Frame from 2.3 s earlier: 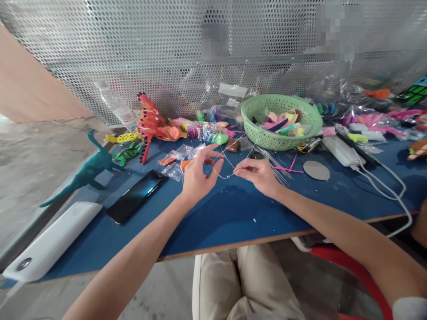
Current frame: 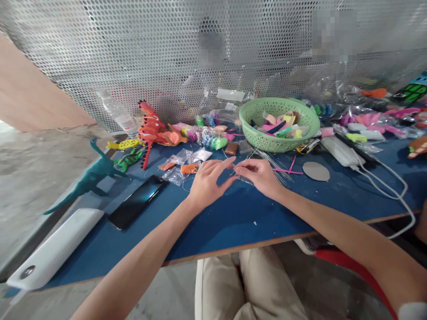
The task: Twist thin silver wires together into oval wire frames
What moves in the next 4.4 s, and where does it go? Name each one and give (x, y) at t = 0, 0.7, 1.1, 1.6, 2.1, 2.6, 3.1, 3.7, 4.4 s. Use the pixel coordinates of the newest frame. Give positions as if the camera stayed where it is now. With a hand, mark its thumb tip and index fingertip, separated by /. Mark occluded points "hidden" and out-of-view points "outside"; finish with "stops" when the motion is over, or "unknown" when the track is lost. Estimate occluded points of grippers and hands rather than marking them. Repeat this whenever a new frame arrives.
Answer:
thin silver twisted wire frame: (235, 172) (233, 169) (232, 170) (227, 169) (230, 176) (222, 168) (224, 172) (227, 169) (227, 162)
left hand: (235, 179)/(236, 161) (227, 173)/(237, 160) (229, 173)/(237, 164) (222, 167)/(218, 150) (231, 180)/(232, 158) (224, 172)/(223, 153) (228, 178)/(221, 153) (226, 176)/(230, 162) (223, 164)/(225, 153)
right hand: (236, 171)/(235, 172) (236, 171)/(233, 166) (235, 172)/(234, 171) (246, 179)/(241, 179) (241, 177)/(229, 167) (233, 170)/(220, 163) (236, 171)/(218, 169) (235, 170)/(227, 169) (238, 167)/(229, 159)

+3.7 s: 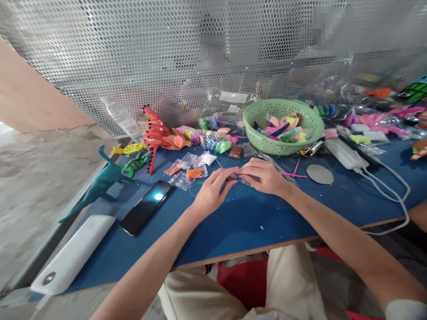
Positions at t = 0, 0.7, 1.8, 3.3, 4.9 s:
thin silver twisted wire frame: (236, 176) (236, 169) (231, 168) (228, 177) (225, 166)
left hand: (235, 183)/(239, 169) (232, 171)/(234, 160) (218, 165)/(221, 162) (231, 178)/(236, 177) unknown
right hand: (244, 177)/(236, 176) (247, 174)/(238, 166) (267, 148)/(260, 150) (248, 167)/(244, 167) (245, 174)/(237, 171)

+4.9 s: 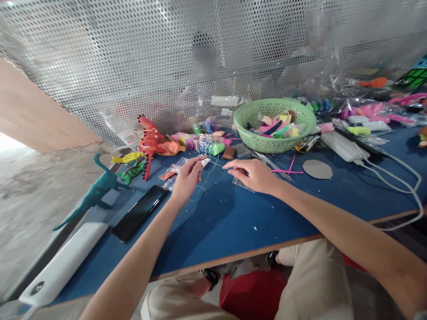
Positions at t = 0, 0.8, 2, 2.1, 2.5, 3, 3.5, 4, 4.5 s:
thin silver twisted wire frame: (211, 165) (210, 169) (213, 169) (213, 169) (216, 172) stops
right hand: (233, 172)/(225, 170) (230, 179)/(226, 178) (234, 176)/(223, 179) (234, 176)/(223, 179) (234, 177)/(223, 181) (233, 178)/(223, 182) (229, 176)/(226, 176) (230, 179)/(227, 180) (233, 178)/(232, 180)

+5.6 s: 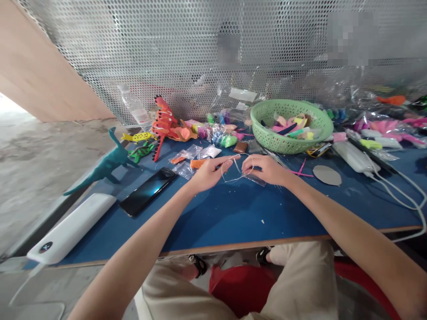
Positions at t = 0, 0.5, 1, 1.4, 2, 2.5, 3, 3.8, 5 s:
thin silver twisted wire frame: (234, 172) (231, 169) (236, 165) (238, 163) (234, 167) (236, 166) (234, 163) (232, 160) (232, 164)
left hand: (232, 163)/(238, 159) (229, 157)/(234, 159) (233, 163)/(230, 173) (235, 165)/(232, 173) (235, 170)/(230, 178) (235, 164)/(229, 176) (233, 160)/(235, 158) (231, 157)/(232, 154) (234, 157)/(232, 158)
right hand: (245, 172)/(243, 175) (244, 171)/(240, 169) (236, 169)/(238, 170) (237, 169)/(237, 160) (236, 166)/(237, 166) (236, 169)/(239, 166) (236, 165)/(236, 166) (236, 163)/(234, 164) (237, 167)/(237, 167)

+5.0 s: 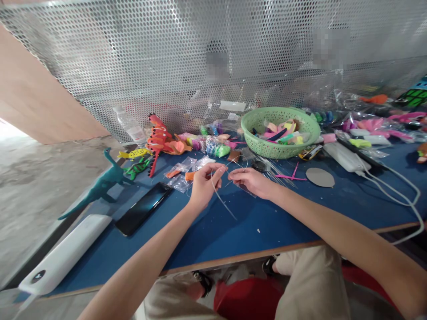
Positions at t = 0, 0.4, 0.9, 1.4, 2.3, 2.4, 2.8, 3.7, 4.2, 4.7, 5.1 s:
thin silver twisted wire frame: (224, 175) (225, 177) (226, 178) (226, 187) (229, 184) (229, 183) (229, 184) (229, 185) (235, 181) (236, 183) (225, 187)
left hand: (226, 169)/(224, 169) (225, 169)/(223, 169) (226, 170)/(224, 172) (233, 180)/(231, 181) (236, 179)/(236, 178) (236, 179)/(236, 178) (235, 179)/(234, 178) (233, 178)/(233, 178) (233, 180)/(233, 177) (235, 179)/(235, 179) (235, 181)/(235, 181)
right hand: (230, 178)/(230, 178) (231, 178)/(230, 180) (252, 156)/(249, 152) (238, 190)/(233, 186) (237, 187)/(235, 186) (237, 187)/(235, 185) (236, 187)/(234, 183) (236, 183)/(235, 183) (234, 179)/(235, 180) (236, 181)/(238, 179) (239, 180)/(229, 178)

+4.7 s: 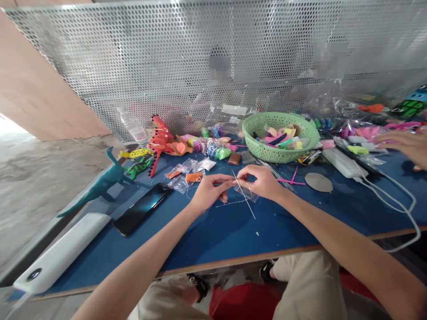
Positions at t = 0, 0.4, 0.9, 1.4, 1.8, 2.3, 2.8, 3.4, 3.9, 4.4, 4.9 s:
thin silver twisted wire frame: (236, 185) (226, 189) (224, 188) (235, 185) (235, 184) (236, 184) (232, 186) (235, 188) (231, 190) (224, 189) (225, 191)
left hand: (235, 182)/(236, 181) (236, 183)/(236, 183) (236, 184)/(234, 184) (235, 182)/(234, 180) (234, 182)/(234, 179) (234, 182)/(233, 176) (234, 182)/(234, 177) (236, 185)/(237, 180) (235, 179)/(231, 180) (231, 177)/(226, 178) (229, 179)/(225, 179)
right hand: (236, 183)/(238, 181) (240, 183)/(230, 181) (239, 187)/(229, 178) (240, 184)/(232, 172) (238, 184)/(230, 172) (237, 185)/(232, 174) (236, 187)/(236, 182) (237, 188)/(237, 189) (233, 191)/(235, 189) (234, 187)/(233, 182) (232, 188)/(231, 185)

